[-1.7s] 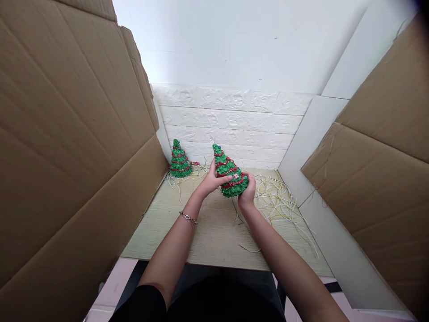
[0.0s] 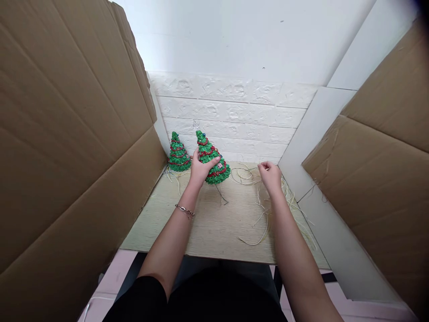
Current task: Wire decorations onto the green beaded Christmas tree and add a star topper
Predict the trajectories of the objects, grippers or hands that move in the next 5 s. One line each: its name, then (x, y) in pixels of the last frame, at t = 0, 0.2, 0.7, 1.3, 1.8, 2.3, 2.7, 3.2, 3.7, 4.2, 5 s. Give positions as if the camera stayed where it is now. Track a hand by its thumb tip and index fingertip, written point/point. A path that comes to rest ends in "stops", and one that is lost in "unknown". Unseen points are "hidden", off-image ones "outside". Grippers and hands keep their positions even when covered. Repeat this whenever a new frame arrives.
green Christmas tree with star topper: (212, 161) (212, 160) (211, 161) (212, 161) (213, 162) (216, 163) (214, 163) (213, 164) (214, 163) (213, 163) (221, 174)
pale yellow wire strand: (265, 175) (270, 170) (271, 165) (271, 163) (281, 179) (256, 185) (251, 185) (248, 191) (249, 189) (273, 172) (241, 176)
left hand: (219, 158)/(209, 150) (219, 158)/(209, 150) (218, 158)/(210, 151) (219, 158)/(211, 151) (217, 156)/(213, 150) (221, 160)/(217, 152) (218, 158)/(213, 152) (219, 158)/(213, 153) (219, 158)/(213, 153) (218, 158)/(214, 153) (217, 168)/(226, 167)
right hand: (260, 166)/(259, 168) (272, 157)/(271, 159) (282, 155)/(282, 159) (284, 158)/(285, 158) (286, 162)/(291, 162) (256, 170)/(255, 172) (252, 169)/(252, 171) (239, 195)/(250, 201) (249, 183)/(250, 184) (282, 152)/(274, 158) (239, 167)/(235, 166)

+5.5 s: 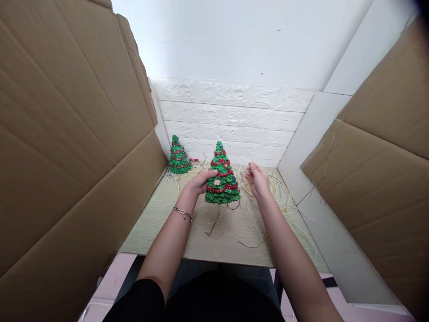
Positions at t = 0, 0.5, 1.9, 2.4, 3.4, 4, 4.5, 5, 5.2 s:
green Christmas tree with star topper: (221, 177) (219, 175) (222, 180) (222, 181) (223, 183) (224, 185) (226, 187) (222, 177) (221, 173)
pale yellow wire strand: (245, 174) (257, 178) hidden (237, 174) (237, 173) (245, 172) (250, 172) (255, 176) (251, 172)
left hand: (219, 172)/(228, 167) (215, 170)/(225, 165) (218, 175)/(230, 168) (218, 177)/(229, 170) (221, 178)/(232, 172) (223, 180)/(232, 174) (223, 183)/(234, 178) (227, 175)/(229, 170) (227, 170)/(226, 166)
right hand: (250, 162)/(250, 165) (271, 162)/(270, 166) (231, 182)/(227, 184) (232, 181)/(231, 167) (235, 175)/(230, 168) (242, 167)/(228, 169) (260, 163)/(260, 161) (265, 161)/(269, 161) (258, 160)/(257, 162)

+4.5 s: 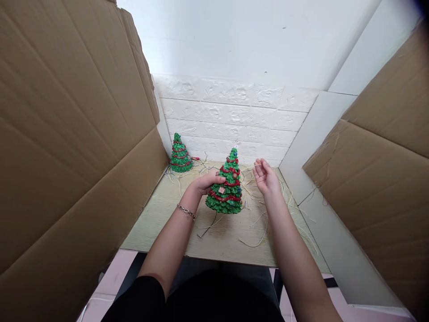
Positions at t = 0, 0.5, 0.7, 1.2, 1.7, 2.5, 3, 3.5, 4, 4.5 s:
green Christmas tree with star topper: (227, 186) (224, 176) (222, 172) (222, 171) (221, 170) (218, 167) (218, 176) (217, 176) (218, 174) (222, 175)
pale yellow wire strand: (251, 171) (257, 176) (253, 171) (238, 169) (242, 167) (268, 173) (235, 175) (234, 177) (240, 168) (239, 169)
left hand: (225, 182)/(236, 177) (228, 174)/(231, 169) (228, 169)/(228, 165) (233, 172)/(228, 163) (231, 170)/(224, 162) (217, 159)/(220, 159) (213, 169)/(230, 164) (211, 169)/(230, 164) (213, 168)/(225, 162) (218, 169)/(228, 164)
right hand: (262, 163)/(262, 160) (267, 161)/(271, 161) (260, 159)/(259, 161) (238, 167)/(236, 168) (247, 165)/(244, 168) (277, 161)/(285, 156) (234, 173)/(231, 182) (230, 180)/(228, 184) (250, 163)/(249, 162) (249, 163)/(248, 160)

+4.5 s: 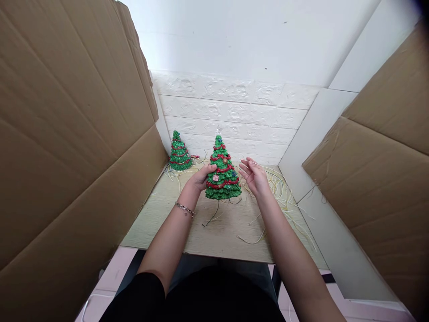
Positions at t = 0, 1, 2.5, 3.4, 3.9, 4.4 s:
green Christmas tree with star topper: (221, 173) (223, 181) (225, 188) (223, 180) (221, 168) (225, 169)
pale yellow wire strand: (239, 167) (241, 168) (241, 172) (254, 171) (237, 165) (233, 167)
left hand: (217, 167)/(227, 162) (214, 175)/(232, 160) (220, 183)/(238, 172) (220, 175)/(232, 168) (230, 168)/(226, 160) (234, 173)/(227, 159)
right hand: (248, 161)/(247, 158) (255, 165)/(253, 166) (239, 164)/(236, 164) (267, 156)/(264, 158) (242, 165)/(238, 165) (234, 168)/(231, 170)

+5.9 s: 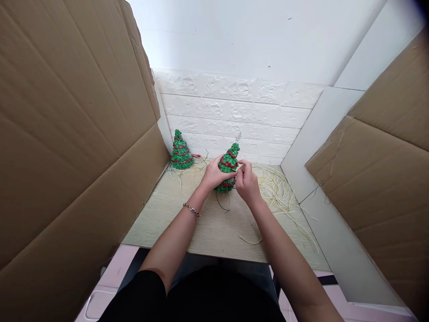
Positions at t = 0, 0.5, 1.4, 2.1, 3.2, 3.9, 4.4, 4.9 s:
green Christmas tree with star topper: (228, 169) (227, 168) (219, 164) (223, 166) (219, 163) (226, 166) stops
left hand: (236, 173)/(230, 158) (233, 171)/(227, 155) (228, 163)/(219, 156) (233, 168)/(214, 149) (228, 162)/(216, 148) (234, 167)/(222, 151) (234, 167)/(222, 151) (232, 170)/(225, 152)
right hand: (239, 170)/(236, 163) (234, 169)/(238, 162) (241, 166)/(236, 165) (239, 166)/(236, 165) (245, 164)/(242, 165) (238, 166)/(237, 161) (238, 165)/(236, 165) (232, 168)/(229, 170)

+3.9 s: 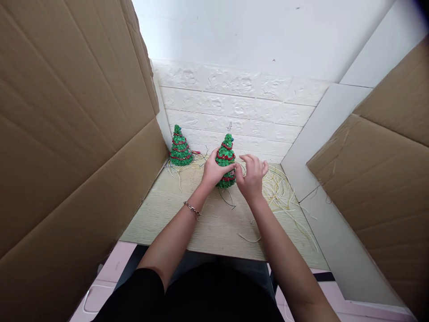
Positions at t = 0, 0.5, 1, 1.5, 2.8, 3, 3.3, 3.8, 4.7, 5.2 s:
green Christmas tree with star topper: (226, 163) (224, 163) (227, 164) (229, 166) (216, 158) (216, 158) (216, 159) (217, 159) (228, 178) (229, 183)
pale yellow wire strand: (237, 163) (235, 160) (232, 164) (239, 163) (256, 170) (264, 173) (278, 176) (274, 178) (243, 168) (258, 159)
left hand: (234, 164)/(223, 148) (234, 165)/(222, 148) (233, 167)/(226, 149) (237, 169)/(228, 149) (222, 153)/(216, 146) (222, 154)/(216, 146) (222, 154)/(216, 146) (222, 154)/(217, 146) (226, 174)/(236, 168) (231, 178)/(236, 176)
right hand: (238, 163)/(238, 158) (239, 162)/(236, 162) (232, 166)/(229, 167) (240, 161)/(239, 165) (266, 155)/(266, 159) (271, 155)/(272, 160) (273, 156)/(273, 160) (270, 152)/(270, 160) (240, 167)/(239, 157) (265, 156)/(267, 153)

